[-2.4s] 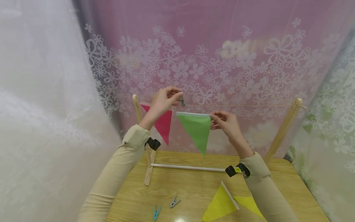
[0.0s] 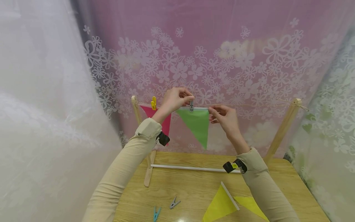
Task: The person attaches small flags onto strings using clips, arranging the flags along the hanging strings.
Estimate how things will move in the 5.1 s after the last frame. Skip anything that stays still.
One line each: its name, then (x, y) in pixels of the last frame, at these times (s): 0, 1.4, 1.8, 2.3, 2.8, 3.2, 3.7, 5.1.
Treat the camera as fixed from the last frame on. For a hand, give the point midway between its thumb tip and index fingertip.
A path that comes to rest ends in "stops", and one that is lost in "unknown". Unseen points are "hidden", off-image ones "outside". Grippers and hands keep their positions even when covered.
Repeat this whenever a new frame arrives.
right hand: (212, 108) (212, 107) (212, 107) (212, 107) (212, 107) (212, 108) (212, 110) (215, 118)

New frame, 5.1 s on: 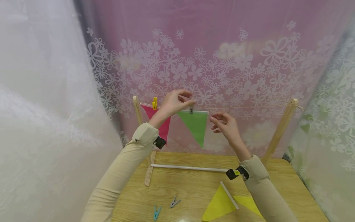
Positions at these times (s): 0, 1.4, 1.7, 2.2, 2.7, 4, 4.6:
blue clothespin: (156, 213) (156, 213) (156, 213) (156, 213) (156, 213) (155, 197) (155, 195)
left hand: (197, 99) (176, 149) (172, 165) (162, 190) (161, 203) (162, 200) (162, 199)
right hand: (214, 117) (233, 160) (236, 172) (241, 189) (239, 200) (237, 205) (235, 197)

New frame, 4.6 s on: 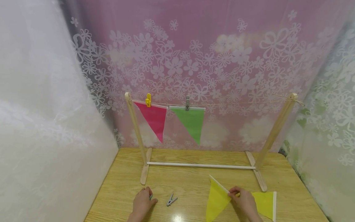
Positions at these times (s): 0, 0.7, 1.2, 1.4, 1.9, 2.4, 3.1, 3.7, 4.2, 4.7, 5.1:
blue clothespin: (151, 197) (152, 197) (161, 192) (164, 190) (169, 184) (178, 174) (193, 154) (201, 140) (213, 124) (221, 104) (222, 97)
yellow triangular flag: (217, 199) (219, 195) (219, 193) (221, 193) (221, 185) (222, 175) (225, 164) (228, 153) (234, 138) (234, 130) (233, 125)
left hand: (159, 197) (161, 190) (166, 183) (168, 180) (172, 175) (181, 165) (198, 145) (206, 131) (217, 114) (224, 96) (226, 89)
right hand: (232, 193) (231, 186) (231, 181) (232, 180) (234, 175) (237, 167) (242, 155) (246, 142) (249, 126) (249, 115) (248, 111)

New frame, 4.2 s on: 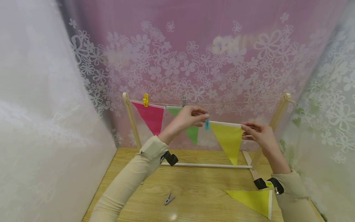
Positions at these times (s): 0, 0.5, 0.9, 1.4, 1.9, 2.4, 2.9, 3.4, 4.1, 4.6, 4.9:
blue clothespin: (207, 124) (215, 105) (216, 98) (220, 97) (221, 98) (221, 102) (221, 102) (220, 103) (221, 103) stops
yellow triangular flag: (229, 138) (229, 130) (228, 126) (226, 123) stops
left hand: (212, 115) (219, 96) (221, 89) (224, 89) (226, 90) (227, 94) (227, 95) (227, 95) (227, 95) (228, 97) (228, 99)
right hand: (245, 126) (244, 116) (243, 111) (241, 108) (241, 108) (241, 106) (241, 105) (241, 105) (241, 104) (242, 106) (241, 108)

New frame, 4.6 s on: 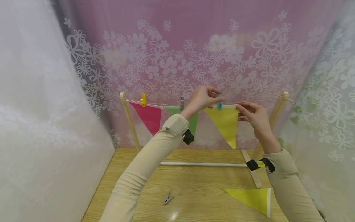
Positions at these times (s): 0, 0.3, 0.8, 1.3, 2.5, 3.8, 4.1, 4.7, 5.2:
yellow triangular flag: (255, 199) (255, 199) (255, 199) (255, 199) (255, 199) (255, 199) (255, 199) (253, 196) (246, 201)
left hand: (226, 97) (226, 99) (227, 99) (226, 98) (198, 122) (174, 187) (173, 194) stops
right hand: (240, 106) (240, 108) (239, 108) (240, 108) (247, 134) (261, 180) (261, 195) (261, 200) (254, 205)

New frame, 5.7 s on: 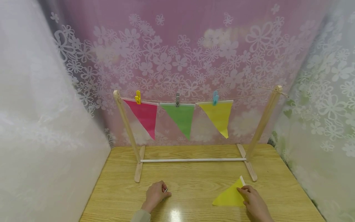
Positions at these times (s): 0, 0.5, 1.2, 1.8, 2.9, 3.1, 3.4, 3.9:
yellow triangular flag: (234, 195) (235, 194) (233, 198) (234, 195) (238, 183) (239, 182) (240, 180) (242, 172)
gray clothespin: (166, 191) (165, 190) (166, 190) (170, 189) (183, 170) (186, 170) (190, 167) (198, 159)
left hand: (172, 192) (173, 192) (174, 191) (178, 183) (188, 163) (190, 162) (195, 160) (202, 151)
right hand: (243, 195) (251, 192) (252, 200) (249, 189) (254, 176) (255, 174) (257, 170) (259, 162)

